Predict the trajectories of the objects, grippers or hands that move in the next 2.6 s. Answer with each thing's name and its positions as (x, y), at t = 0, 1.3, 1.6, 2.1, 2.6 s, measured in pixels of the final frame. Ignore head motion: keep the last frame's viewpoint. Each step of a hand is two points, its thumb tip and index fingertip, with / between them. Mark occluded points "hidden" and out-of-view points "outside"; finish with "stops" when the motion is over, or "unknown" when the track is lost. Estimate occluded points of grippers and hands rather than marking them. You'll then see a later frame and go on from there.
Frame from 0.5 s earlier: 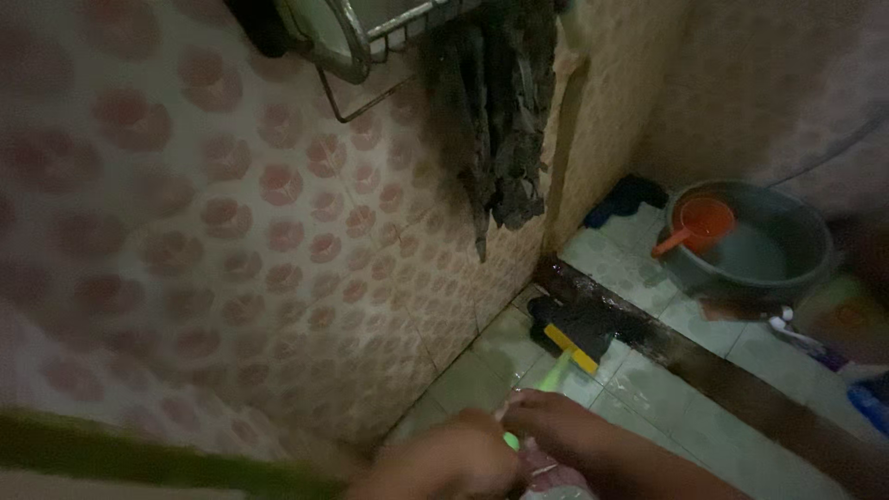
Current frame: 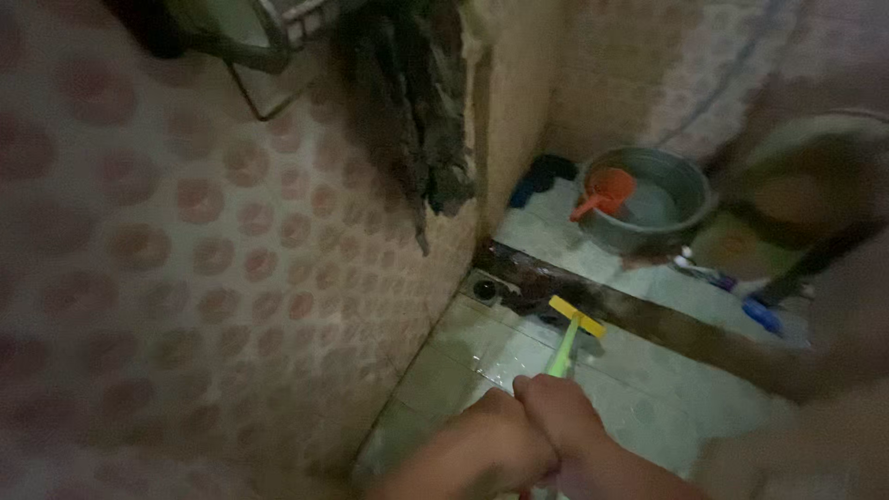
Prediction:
green-handled mop with yellow clamp and dark cloth: (567, 343) (494, 391) (505, 372) (559, 359) (658, 359)
left hand: (549, 476)/(531, 467) (486, 449)/(494, 468) (511, 421)/(517, 446) (574, 423)/(570, 443) (668, 406)/(663, 436)
right hand: (528, 412)/(528, 420) (472, 426)/(465, 449) (491, 401)/(487, 423) (545, 397)/(544, 420) (626, 394)/(624, 416)

